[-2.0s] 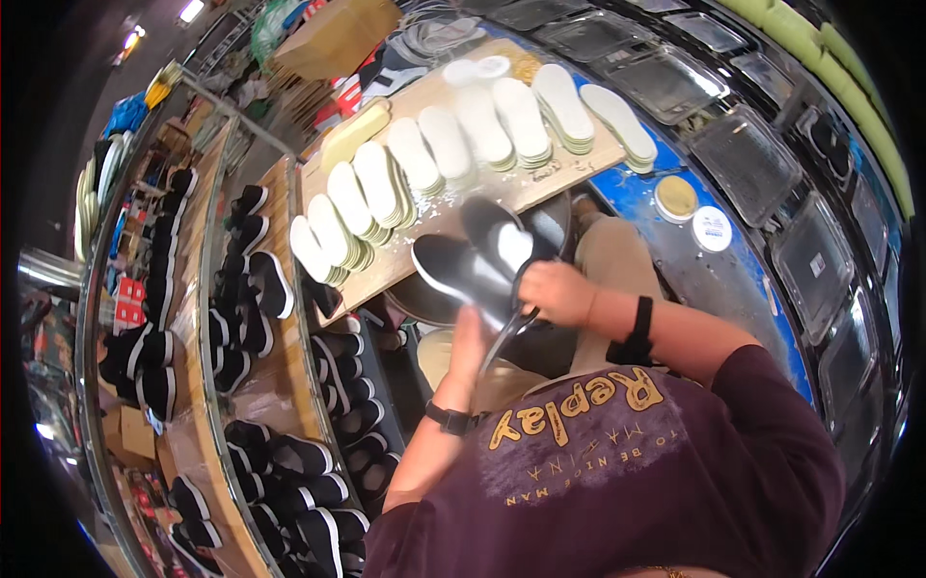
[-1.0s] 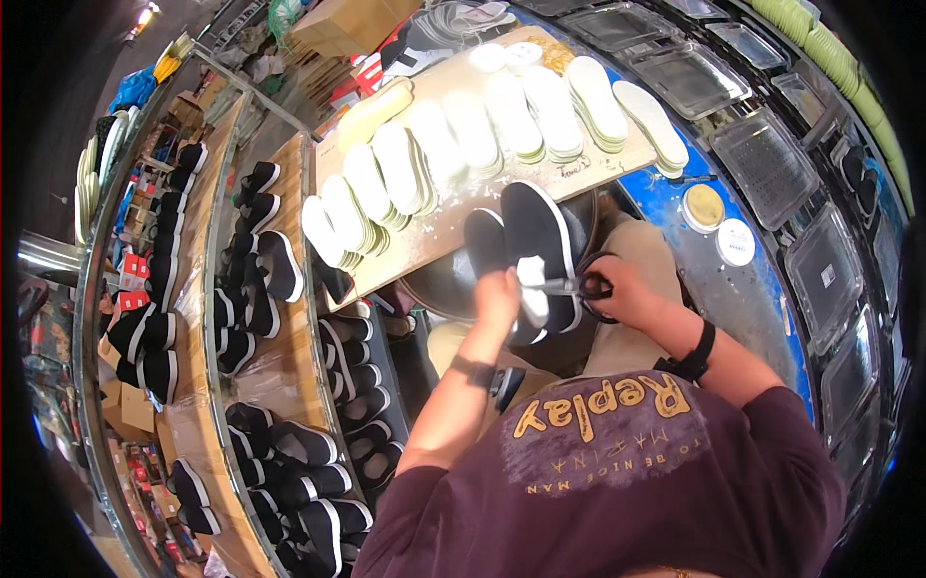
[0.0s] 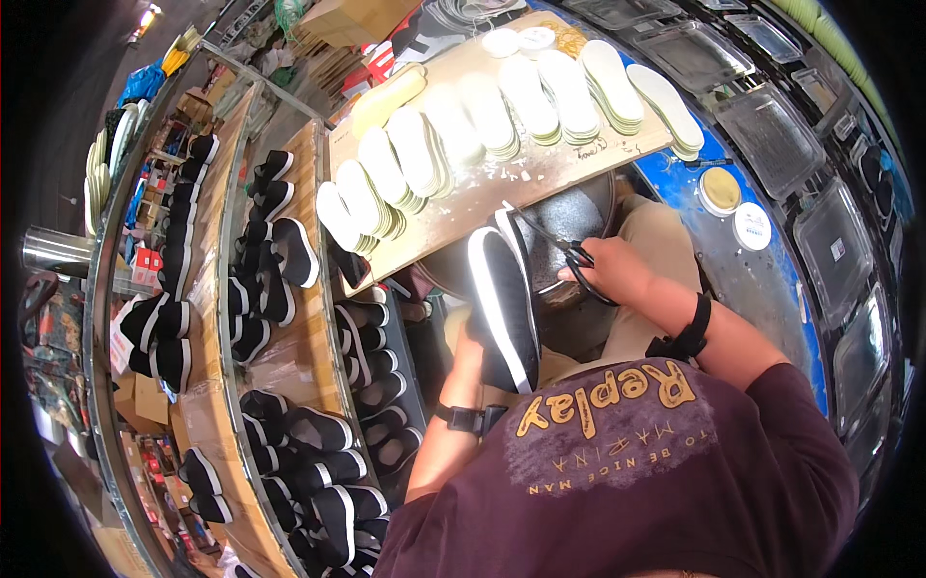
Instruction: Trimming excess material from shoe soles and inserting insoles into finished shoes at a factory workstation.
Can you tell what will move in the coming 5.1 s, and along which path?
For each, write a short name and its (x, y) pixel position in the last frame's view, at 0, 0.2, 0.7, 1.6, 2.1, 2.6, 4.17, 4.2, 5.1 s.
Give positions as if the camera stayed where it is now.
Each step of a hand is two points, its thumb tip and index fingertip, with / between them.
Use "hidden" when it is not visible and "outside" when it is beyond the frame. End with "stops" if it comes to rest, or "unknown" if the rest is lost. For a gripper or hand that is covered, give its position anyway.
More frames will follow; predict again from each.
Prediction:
pair of black slip-on shoes: (503, 301) (506, 310) (469, 285) (544, 238) (544, 238) (544, 238) (542, 241) (544, 238) (325, 246)
black-handled scissors: (564, 251) (570, 253) (704, 259) hidden hidden hidden hidden hidden hidden
white and green insole: hidden hidden (493, 110) (527, 87) (510, 73) (438, 284) (525, 269) (528, 266) (299, 274)
white and green insole: (528, 95) (528, 95) (528, 95) (528, 95) (562, 77) (615, 170) (556, 267) (559, 265) (318, 241)
left hand: (499, 306)/(509, 303) (502, 299)/(520, 298) (469, 313)/(481, 305) (546, 149)/(540, 138) (513, 107)/(510, 104) (363, 300)/(368, 299) (585, 312)/(574, 298) (586, 313)/(574, 300) (366, 280)/(331, 294)
right hand: (563, 278)/(590, 264) (568, 277)/(596, 265) (704, 277)/(717, 270) (588, 147)/(591, 137) (585, 133)/(583, 133) (693, 173)/(681, 173) (597, 263)/(596, 261) (600, 263)/(598, 259) (666, 245)/(666, 242)

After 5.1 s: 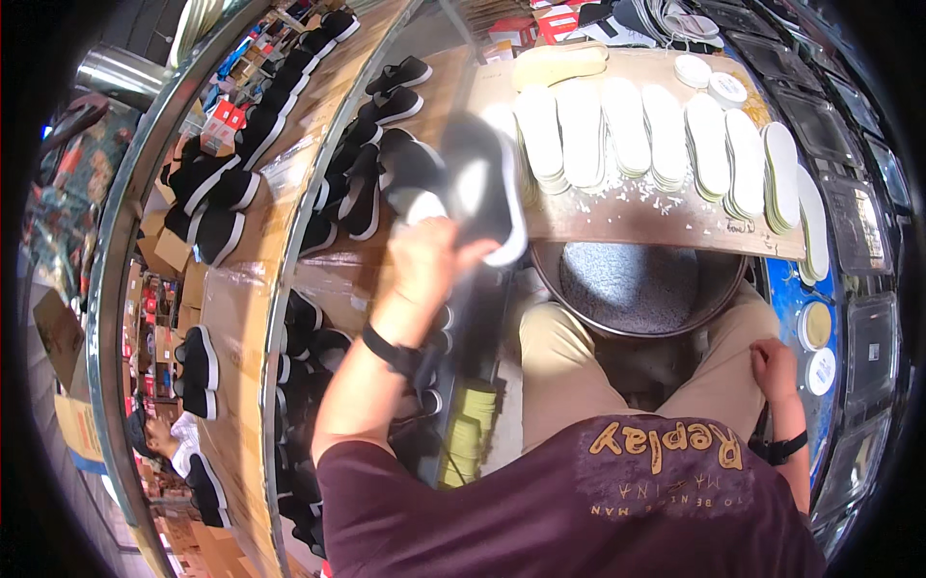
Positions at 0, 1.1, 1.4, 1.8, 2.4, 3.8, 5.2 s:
left hand: (493, 249)/(447, 246) (544, 235)/(552, 222) (603, 342)/(616, 324) (592, 337)/(607, 315) unknown
right hand: (757, 350)/(758, 347) (750, 344)/(755, 345) (751, 345)/(752, 340) (832, 502)/(839, 496) (786, 523)/(799, 524) (780, 510)/(801, 507) (782, 504)/(811, 502)

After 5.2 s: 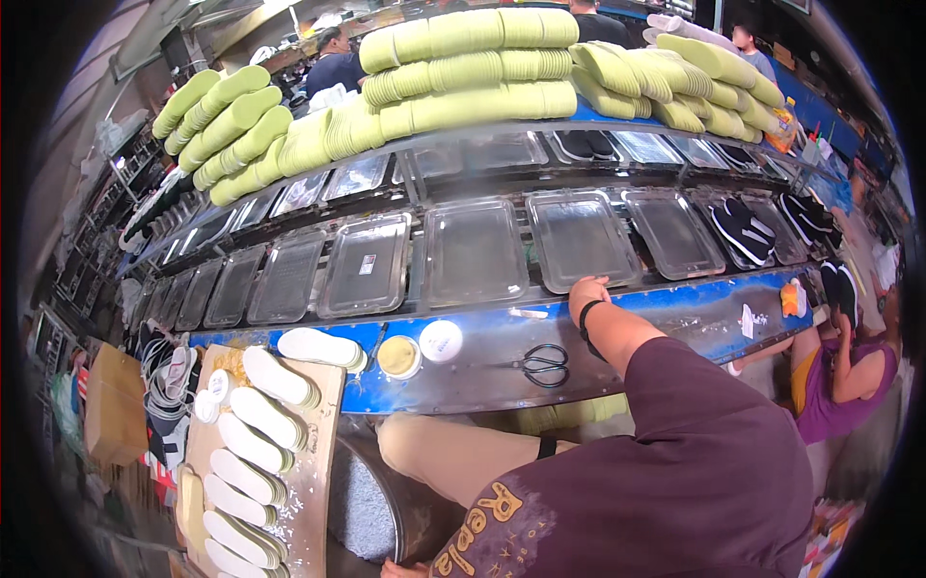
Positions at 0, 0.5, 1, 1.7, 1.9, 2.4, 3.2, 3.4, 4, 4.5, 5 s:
pair of black slip-on shoes: (742, 231) (742, 231) (742, 231) (742, 231) (742, 231) (742, 231) (742, 231) (742, 231) (718, 227) (705, 230) (654, 222)
right hand: (594, 321)/(592, 277) (584, 314)/(582, 295) (577, 318)/(574, 293) (561, 305)/(565, 289) (561, 305)/(564, 291) (553, 305)/(556, 289) (578, 287)/(574, 279) (660, 260)/(660, 256) (751, 251)/(749, 249) (727, 255)/(734, 248) (651, 224)/(666, 219)

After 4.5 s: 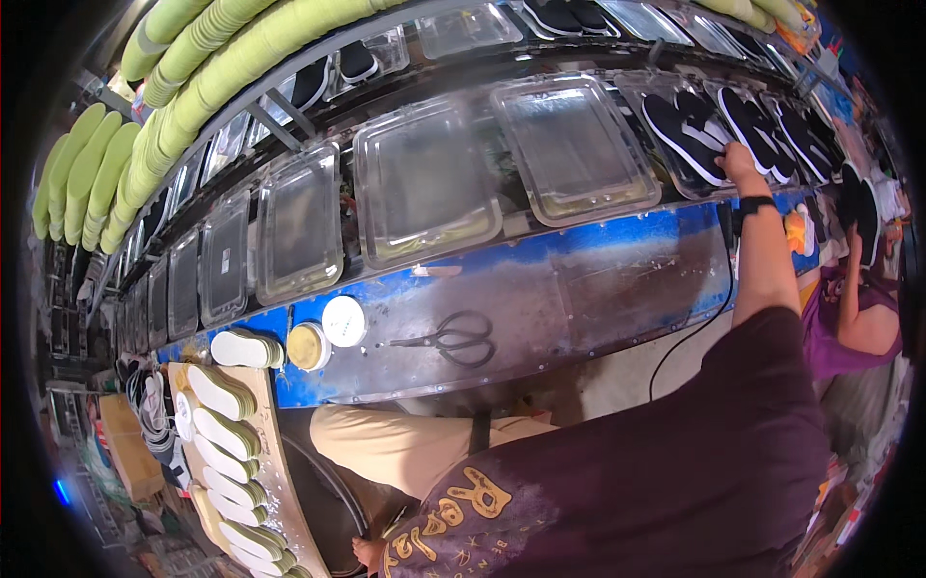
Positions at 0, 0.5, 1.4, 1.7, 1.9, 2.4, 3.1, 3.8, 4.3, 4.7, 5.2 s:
black-handled scissors: (446, 340) (446, 340) (446, 340) (457, 326) (457, 327) (336, 549) (342, 546) (367, 547) (360, 530) (354, 510) (355, 520)
pair of black slip-on shoes: (689, 134) (587, 157) (330, 522) (335, 517) (330, 522) (357, 572) outside outside (351, 558) (336, 549) outside
left hand: (378, 538)/(357, 538) (386, 535)/(374, 539) (348, 550)/(354, 546) (336, 512)/(347, 518) (335, 535)/(340, 533) outside outside outside/(358, 569) (357, 558)/(362, 554) (382, 532)/(376, 541) outside
right hand: (718, 162)/(727, 154) (600, 134)/(626, 123) (350, 496)/(345, 495) (474, 308)/(464, 295) (489, 317)/(477, 299) (361, 537)/(343, 513) (367, 538)/(355, 512) (395, 541)/(377, 517) (384, 520)/(373, 496) (378, 493)/(366, 477) (375, 499)/(362, 483)

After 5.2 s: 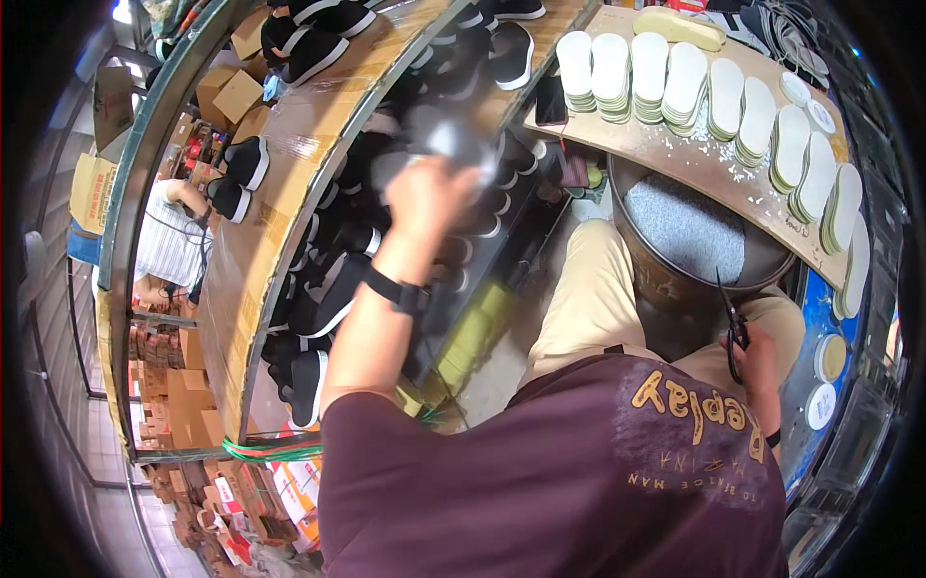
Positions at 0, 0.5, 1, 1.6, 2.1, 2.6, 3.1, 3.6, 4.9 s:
black-handled scissors: (734, 325) (733, 324) (765, 328) (799, 521) outside outside (763, 545) (827, 374) (763, 249)
pair of black slip-on shoes: (434, 156) (377, 181) hidden hidden hidden hidden hidden hidden hidden
pair of black slip-on shoes: hidden hidden hidden outside outside outside outside (823, 300) (655, 245)
left hand: (479, 178)/(446, 175) (401, 181)/(377, 188) (624, 219)/(623, 211) (643, 274)/(664, 253) (633, 252)/(644, 232) (635, 252)/(640, 239) (646, 268)/(655, 253) (671, 278)/(675, 267) (645, 240)/(648, 242)
right hand: (724, 341)/(742, 339) (723, 344)/(742, 341) (739, 348)/(754, 341) (784, 528)/(794, 523) outside outside outside (804, 375)/(818, 371) (708, 267)/(732, 266)

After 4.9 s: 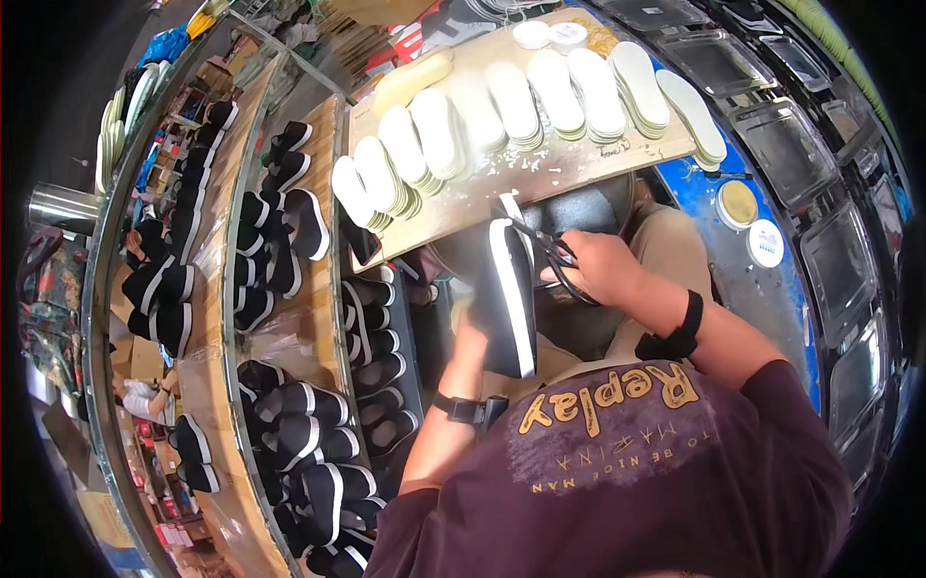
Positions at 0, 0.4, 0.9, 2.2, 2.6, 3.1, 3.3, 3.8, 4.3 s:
black-handled scissors: (553, 253) (556, 260) (585, 245) hidden hidden hidden hidden hidden hidden
pair of black slip-on shoes: (505, 293) (505, 300) (493, 303) (527, 242) stops
white and green insole: hidden hidden hidden (477, 102) (469, 103) (405, 225) (434, 294) (507, 283) (503, 266)
white and green insole: (512, 101) (512, 101) (512, 101) (512, 101) (507, 95) (590, 152) (610, 237) (546, 273) (552, 271)
left hand: (498, 293)/(505, 289) (503, 301)/(510, 297) (484, 320)/(500, 315) (496, 147)/(491, 141) (491, 143)/(488, 140) (347, 268)/(353, 264) (392, 309)/(396, 315) (521, 327)/(518, 325) (511, 294)/(508, 294)
right hand: (551, 280)/(573, 255) (555, 290)/(577, 261) (581, 267)/(610, 255) (525, 145)/(527, 136) (523, 142)/(530, 141) (658, 145)/(648, 144) (666, 204)/(659, 204) (578, 328)/(567, 314) (583, 315)/(580, 310)

